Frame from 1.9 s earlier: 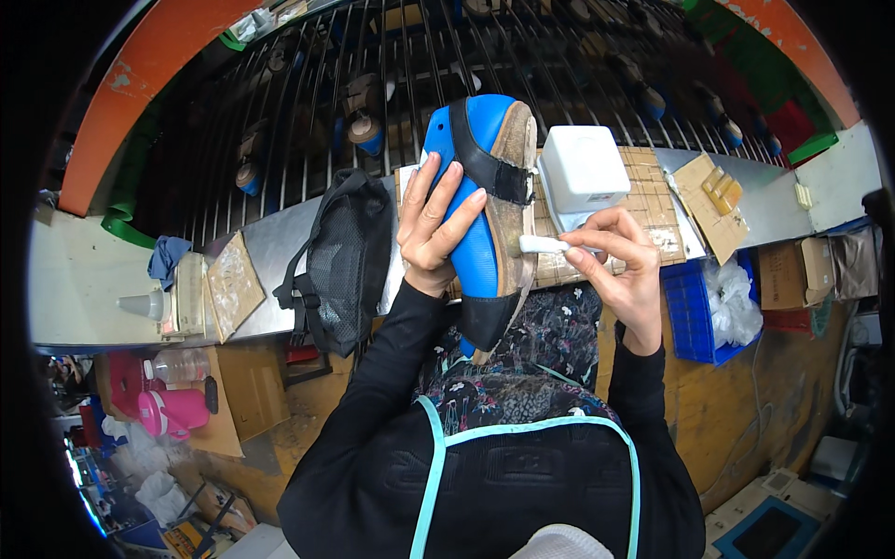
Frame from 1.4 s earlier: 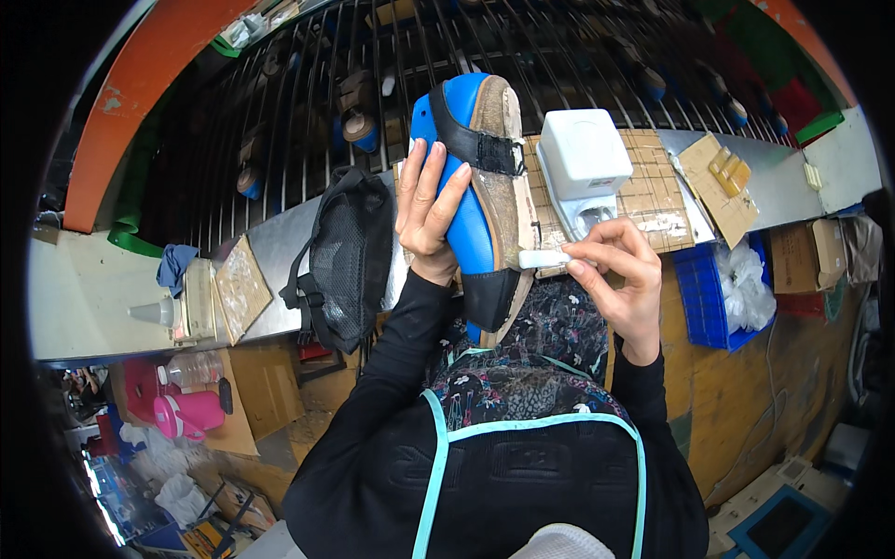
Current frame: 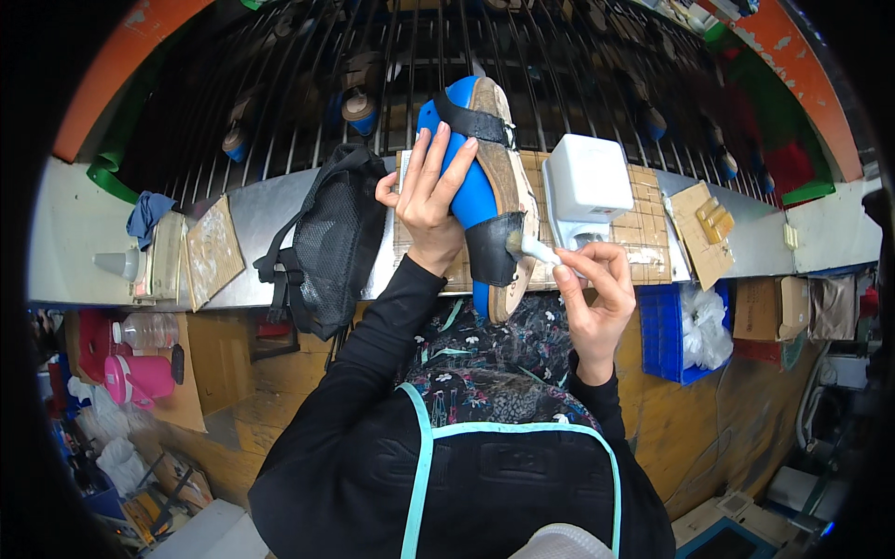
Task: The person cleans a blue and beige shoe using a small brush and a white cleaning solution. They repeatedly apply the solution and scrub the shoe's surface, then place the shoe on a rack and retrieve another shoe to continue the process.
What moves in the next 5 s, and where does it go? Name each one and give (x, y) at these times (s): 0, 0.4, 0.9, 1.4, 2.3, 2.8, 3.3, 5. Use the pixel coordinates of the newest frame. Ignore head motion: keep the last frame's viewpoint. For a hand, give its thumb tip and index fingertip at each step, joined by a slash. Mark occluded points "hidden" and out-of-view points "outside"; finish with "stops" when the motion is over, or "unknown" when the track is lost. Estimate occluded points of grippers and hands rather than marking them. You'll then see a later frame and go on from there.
black-strapped cork sandal on blue last: (485, 196) (493, 185) (492, 181) (482, 185) (504, 172) (523, 186) (531, 206) (438, 240)
small white brush: (543, 253) (551, 260) (554, 232) (551, 250) (577, 247) (582, 210) (575, 199) (598, 262)
left hand: (469, 173)/(476, 142) (472, 166)/(485, 128) (476, 172)/(480, 125) (463, 173)/(471, 130) (478, 175)/(482, 129) (508, 217)/(506, 168) (515, 281)/(522, 220) (360, 188)/(473, 172)
right hand: (556, 268)/(560, 248) (559, 274)/(567, 256) (561, 255)/(560, 239) (561, 271)/(566, 254) (577, 261)/(584, 245) (584, 229)/(591, 209) (580, 215)/(584, 194) (614, 273)/(617, 273)

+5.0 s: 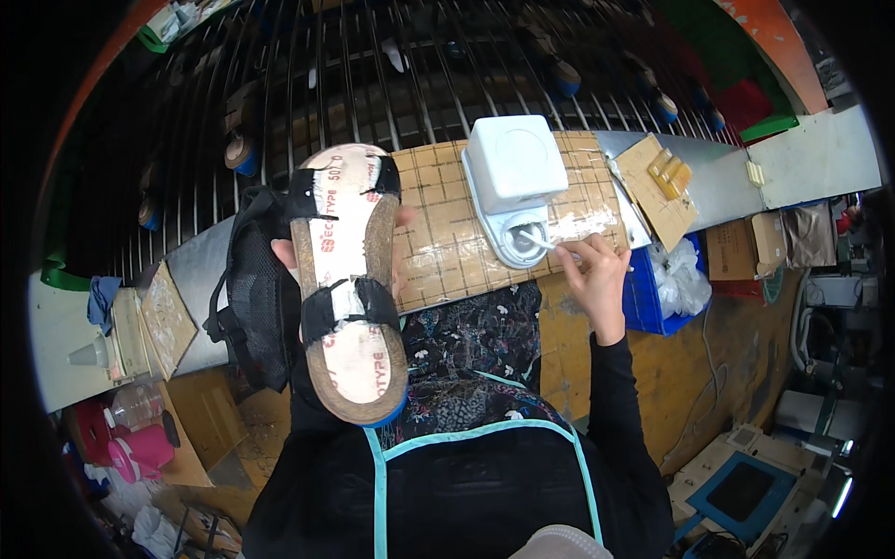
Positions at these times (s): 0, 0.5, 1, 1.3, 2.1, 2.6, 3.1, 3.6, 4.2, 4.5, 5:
black-strapped cork sandal on blue last: (350, 273) (410, 236) (425, 245) (419, 247) (420, 249) (413, 249) (409, 249) (399, 234) (403, 221) (404, 233) (375, 246)
small white brush: (543, 242) (533, 218) (458, 215) (447, 188) (471, 226) (457, 246) (442, 211) (448, 250) (464, 271) (465, 222) (460, 276)
left hand: (258, 242)/(373, 187) (351, 214)/(405, 201) (408, 259)/(423, 223) (410, 270)/(421, 227) (400, 234)/(430, 214) (384, 229)/(417, 216) (389, 239)/(407, 219) (377, 215)/(399, 198) (382, 195)/(406, 180) (375, 211)/(399, 186) (363, 226)/(363, 196)
right hand: (562, 250)/(566, 249) (546, 234)/(549, 225) (481, 233)/(483, 211) (475, 209)/(477, 187) (497, 221)/(493, 200) (478, 258)/(479, 243) (471, 233)/(472, 213) (470, 262)/(471, 242) (487, 273)/(487, 256) (485, 239)/(483, 223) (482, 284)/(482, 270)

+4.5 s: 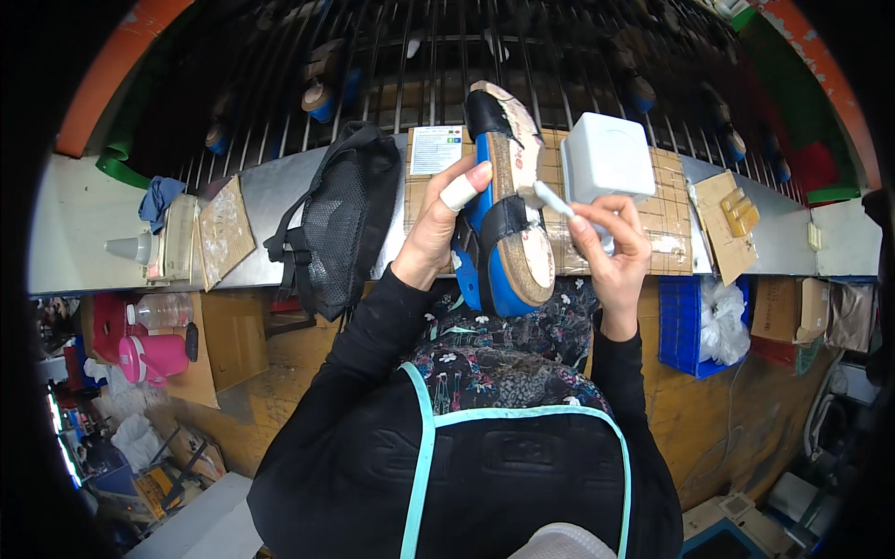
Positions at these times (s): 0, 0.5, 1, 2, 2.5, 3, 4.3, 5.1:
black-strapped cork sandal on blue last: (503, 198) (468, 205) (466, 203) (488, 289) (507, 309) (503, 241) (521, 200) (451, 65)
small white brush: (559, 204) (543, 254) (541, 252) (519, 262) (524, 267) (538, 231) (589, 142) (675, 211)
left hand: (486, 168)/(504, 157) (468, 181)/(466, 158) (461, 171)/(473, 159) (488, 236)/(546, 273) (507, 259)/(560, 315) (473, 186)/(524, 201) (474, 189)/(514, 174) (404, 80)/(444, 81)
right hand: (574, 225)/(575, 209) (561, 267)/(565, 253) (557, 261)/(560, 243) (539, 257)/(532, 237) (550, 263)/(544, 245) (568, 248)/(570, 230) (603, 176)/(612, 160) (674, 224)/(676, 217)

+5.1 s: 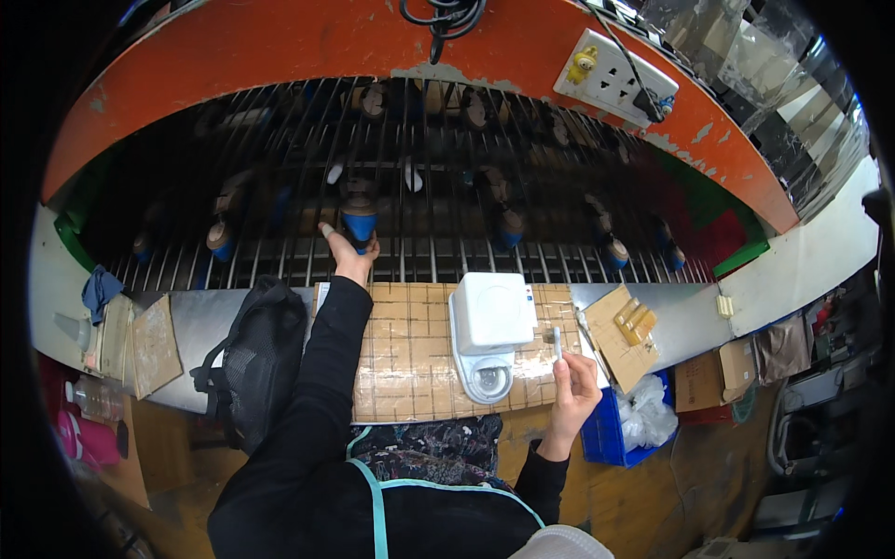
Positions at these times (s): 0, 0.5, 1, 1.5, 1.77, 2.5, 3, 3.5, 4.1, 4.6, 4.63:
black-strapped cork sandal on blue last: (359, 212) (330, 219) stops
small white brush: (558, 347) (521, 209) (569, 181) (534, 389) (515, 387) (515, 390) (497, 388) (440, 353) (456, 347) stops
black-strapped cork sandal on blue last: (505, 215) (498, 208) (507, 221) (394, 382) (318, 355) (270, 359) (404, 388) (392, 391) stops
left hand: (318, 223)/(354, 224) (397, 252)/(428, 246) (396, 244)/(433, 242) (378, 425)/(407, 339) (297, 431)/(283, 300) (329, 393)/(231, 311) (408, 368)/(386, 346) (394, 380)/(387, 376) (399, 382)/(393, 383) stops
right hand: (558, 359)/(560, 352) (497, 223)/(522, 215) (531, 208)/(556, 208) (528, 397)/(537, 396) (528, 401)/(532, 402) (527, 391)/(529, 402) (506, 397)/(518, 393) (456, 375)/(467, 365) (476, 366)/(489, 353) (482, 369)/(495, 355) (482, 371)/(494, 357)

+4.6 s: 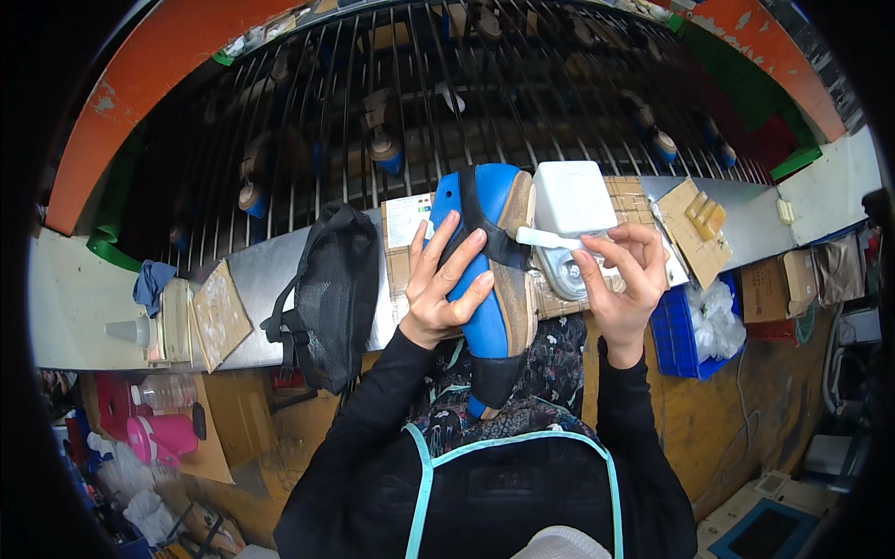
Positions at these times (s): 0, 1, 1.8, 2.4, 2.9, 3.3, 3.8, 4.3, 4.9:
small white brush: (550, 239) (562, 249) (534, 275) (527, 264) (530, 282) (533, 304) (534, 323) (534, 250) (538, 272)
black-strapped cork sandal on blue last: (494, 284) (499, 282) (484, 289) (476, 285) (474, 283) (472, 281) (475, 268) (485, 265) (481, 263)
left hand: (492, 279)/(490, 276) (497, 270)/(495, 264) (478, 281)/(484, 281) (472, 276)/(474, 279) (468, 268)/(469, 271) (467, 260)/(467, 259) (470, 246)/(465, 240) (478, 255)/(480, 255) (475, 249)/(475, 247)
right hand: (574, 257)/(586, 239) (590, 260)/(600, 240) (558, 303)/(571, 287) (553, 283)/(569, 268) (559, 294)/(566, 277) (561, 310)/(565, 295) (555, 326)/(565, 309) (569, 271)/(579, 254) (560, 283)/(567, 266)

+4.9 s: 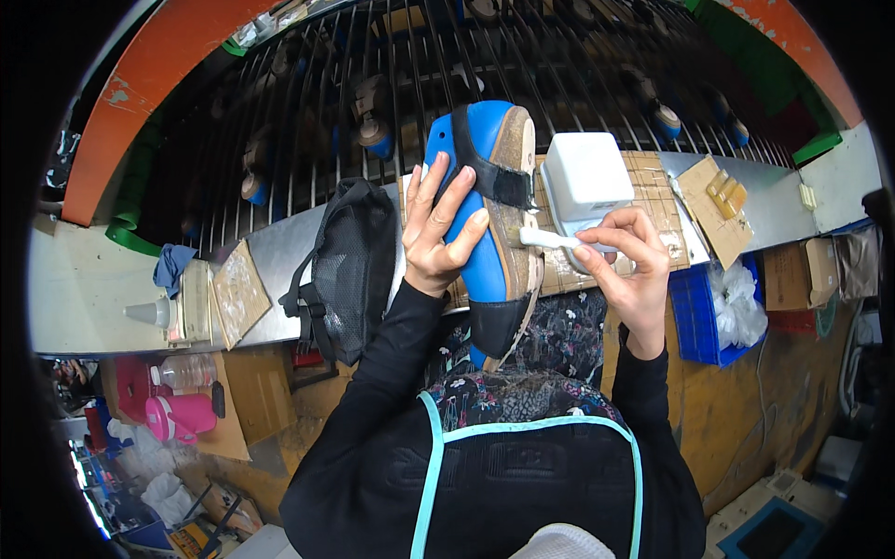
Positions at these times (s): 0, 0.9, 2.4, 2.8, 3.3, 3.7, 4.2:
small white brush: (552, 240) (562, 289) (554, 273) (555, 258) (562, 274) (561, 242) (549, 248)
black-strapped cork sandal on blue last: (494, 231) (485, 228) (491, 233) (489, 222) (495, 206) (495, 202) (482, 204)
left hand: (489, 217)/(487, 213) (490, 218)/(462, 189) (489, 215)/(481, 191) (487, 205)/(481, 180) (491, 191)/(482, 157) (486, 191)/(477, 149) (466, 201)/(465, 159)
right hand: (575, 252)/(582, 235) (582, 292)/(583, 281) (567, 291)/(574, 275) (574, 272)/(582, 256) (580, 283)/(589, 269) (577, 264)/(581, 248) (567, 267)/(572, 252)

